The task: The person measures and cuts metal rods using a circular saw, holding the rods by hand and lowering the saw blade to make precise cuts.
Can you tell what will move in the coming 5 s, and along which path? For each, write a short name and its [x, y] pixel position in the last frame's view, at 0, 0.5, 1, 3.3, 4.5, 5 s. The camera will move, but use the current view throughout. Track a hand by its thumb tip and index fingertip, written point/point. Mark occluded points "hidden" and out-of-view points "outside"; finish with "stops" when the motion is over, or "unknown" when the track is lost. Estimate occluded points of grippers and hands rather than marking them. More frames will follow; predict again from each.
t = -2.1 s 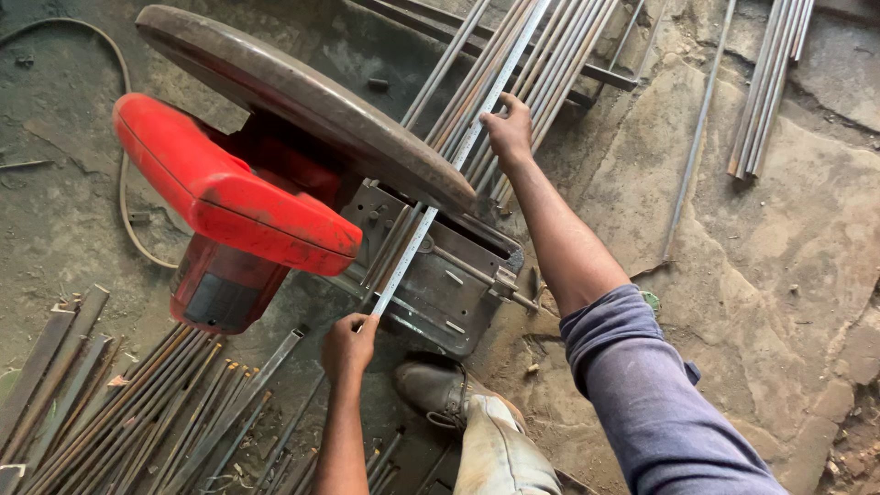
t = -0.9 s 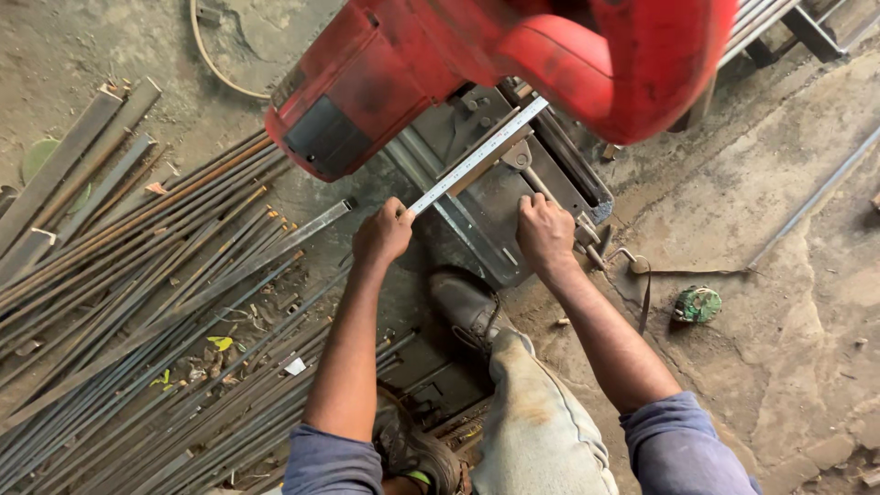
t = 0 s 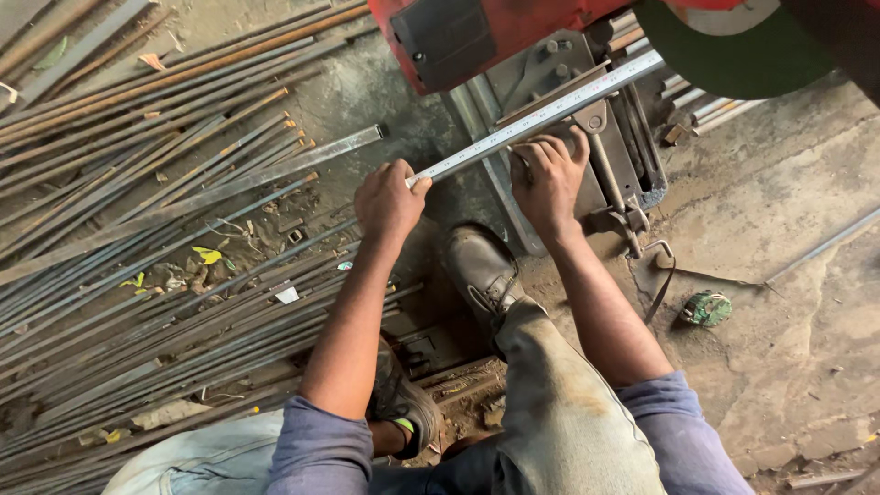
white tape measure: [410, 182] [410, 184] [410, 191] [554, 237] stops
red chop saw: [516, 25] [516, 25] [516, 25] [604, 64] [585, 139] [580, 134]
long thin metal rod: [433, 175] [435, 176] [438, 177] [434, 127] [421, 136] [424, 132]
small white chalk stick: [514, 153] [514, 150] [541, 187] [555, 202] stops
left hand: [428, 182]/[409, 180] [430, 183]/[410, 185] [437, 188]/[412, 178] [385, 162]/[362, 166] stops
right hand: [516, 155]/[515, 149] [515, 152]/[511, 145] [531, 179]/[540, 165] [810, 127]/[853, 92] [724, 225]/[757, 188] [733, 224]/[772, 185]

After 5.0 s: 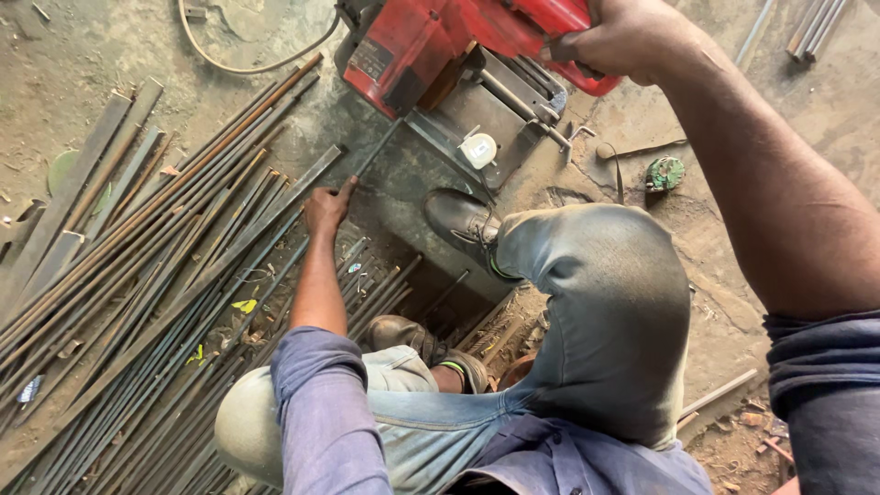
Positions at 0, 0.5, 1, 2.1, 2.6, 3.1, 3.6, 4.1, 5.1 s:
white tape measure: [477, 150] [477, 150] [477, 150] [477, 150] [477, 150] [477, 150] [480, 167] [484, 174] [447, 199]
red chop saw: [433, 37] [439, 31] [448, 27] [451, 40] [421, 4] outside stops
long thin metal rod: [374, 151] [373, 154] [369, 171] [377, 173] [359, 174] [398, 162] [378, 198] [374, 202] [377, 185]
left hand: [356, 179]/[338, 193] [354, 177]/[342, 199] [351, 182]/[341, 218] [362, 196]/[346, 223] [296, 254]/[282, 263] [368, 197]/[357, 228] [327, 262]/[308, 265] [333, 245]/[322, 271] [457, 209]/[447, 160]
right hand: [554, 55]/[570, 29] [560, 57]/[550, 3] [554, 74]/outside [559, 97]/[553, 17] unknown

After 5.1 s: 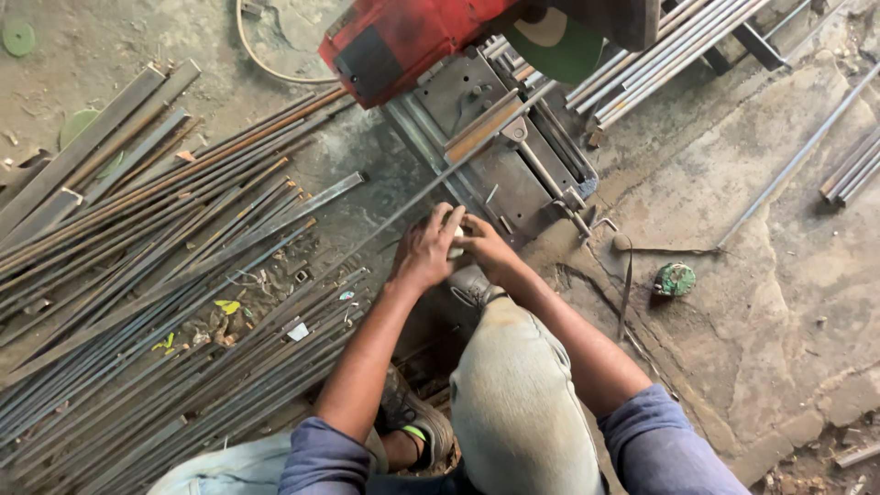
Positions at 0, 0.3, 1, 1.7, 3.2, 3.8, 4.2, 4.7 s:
white tape measure: [455, 242] [417, 232] [422, 220] [310, 274] [377, 232] stops
long thin metal rod: [392, 217] [392, 217] [392, 217] [392, 217] [405, 198] [382, 212] stops
small white chalk stick: [491, 194] [491, 194] [491, 194] [491, 194] hidden [424, 189] [404, 190] [409, 192]
left hand: [461, 256]/[462, 207] [430, 235]/[422, 205] [443, 216]/[429, 213] [319, 280]/[309, 278] [390, 224]/[379, 226] [390, 231]/[378, 233] stops
right hand: [454, 238]/[451, 217] [473, 199]/[476, 205] [479, 191]/[473, 185] [650, 44]/[652, 36] [498, 205]/[488, 195] [445, 204]/[438, 194] [429, 202]/[424, 198] [444, 212]/[440, 209]

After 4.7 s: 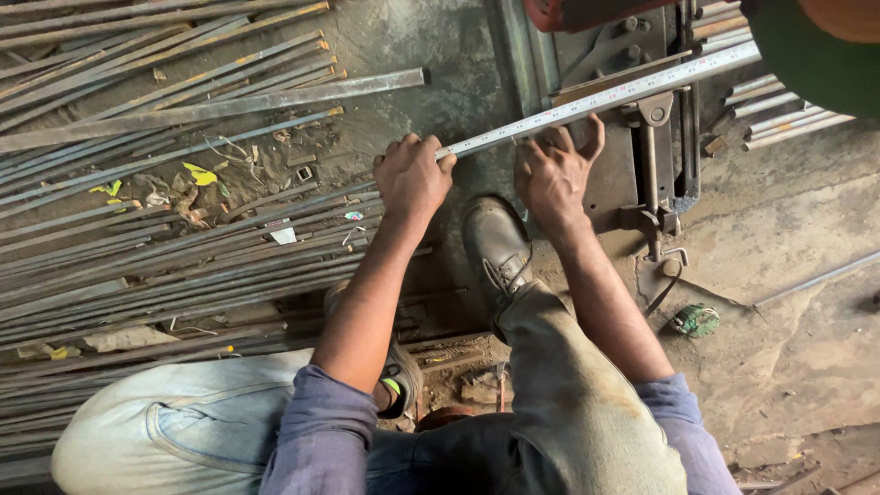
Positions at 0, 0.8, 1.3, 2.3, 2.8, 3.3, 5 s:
white tape measure: [440, 155] [452, 182] [500, 196] [626, 176] [624, 150] stops
red chop saw: [626, 7] [626, 7] [626, 7] [626, 7] [705, 15] [867, 31] hidden
long thin metal rod: [463, 148] [452, 179] [452, 179] [424, 129] [456, 90] [460, 84] [465, 94]
small white chalk stick: [518, 142] [569, 148] [609, 153] stops
left hand: [452, 159]/[435, 151] [482, 193]/[462, 170] [536, 213]/[510, 185] [288, 178]/[275, 173] [403, 104]/[378, 112] [413, 96]/[393, 104] [419, 88]/[397, 93]
right hand: [523, 158]/[520, 152] [667, 132]/[638, 117] [663, 178]/[631, 179] [679, 182]/[687, 176] unknown

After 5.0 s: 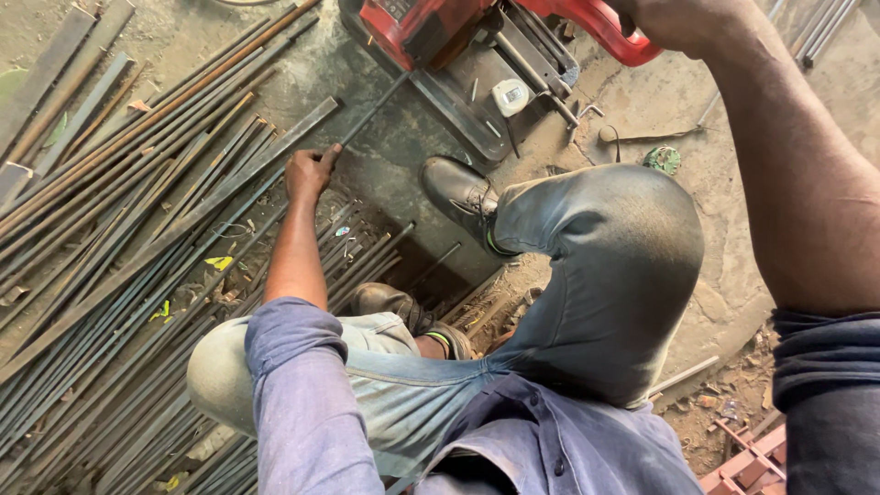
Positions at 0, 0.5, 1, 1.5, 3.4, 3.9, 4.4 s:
red chop saw: hidden [462, 2] outside outside hidden hidden outside
long thin metal rod: [366, 120] [360, 123] [350, 128] [356, 130] [350, 137] [353, 124] [374, 113]
left hand: [340, 146]/[328, 163] [337, 147]/[323, 164] [332, 148]/[319, 164] [332, 150]/[319, 169] [282, 222]/[265, 225] [305, 172]/[292, 192] [343, 154]/[332, 159]

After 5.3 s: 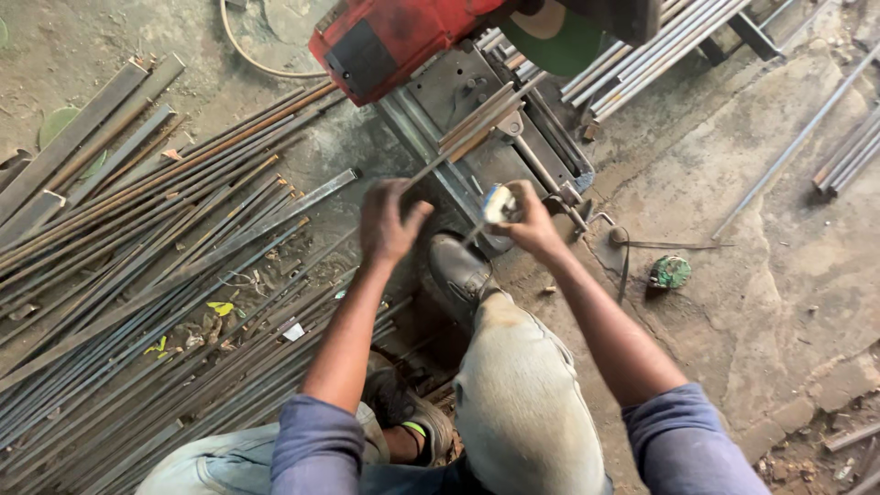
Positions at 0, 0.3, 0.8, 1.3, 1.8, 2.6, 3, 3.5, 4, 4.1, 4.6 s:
white tape measure: [500, 205] [460, 228] [436, 241] [356, 261] [424, 220] [358, 246] [387, 229] [374, 225] [368, 221] [368, 221] [363, 229]
long thin metal rod: [417, 177] [417, 177] [417, 177] [417, 177] [417, 177] [417, 177] [417, 177] [411, 184] [389, 192] [386, 196] [374, 209]
small white chalk stick: [470, 184] [470, 184] [470, 184] [470, 184] [470, 184] [470, 184] [470, 184] [469, 185] [467, 186] [467, 187] [445, 199]
left hand: [431, 210]/[408, 185] [467, 254]/[480, 217] [453, 261]/[446, 220] [384, 271]/[371, 263] [452, 226]/[436, 210] [379, 231]/[372, 232] [413, 206]/[405, 210] [396, 204]/[387, 207] [376, 201]/[365, 204] [374, 203]/[363, 206] [365, 215]/[354, 215]
right hand: [492, 228]/[501, 188] [457, 239]/[458, 213] [450, 236]/[451, 241] [537, 171]/[524, 187] [507, 184]/[495, 188] [591, 48]/[591, 41] [587, 51]/[595, 49] [586, 68]/[584, 61] [468, 191]/[471, 176] [467, 192]/[471, 183] [449, 204]/[436, 186]

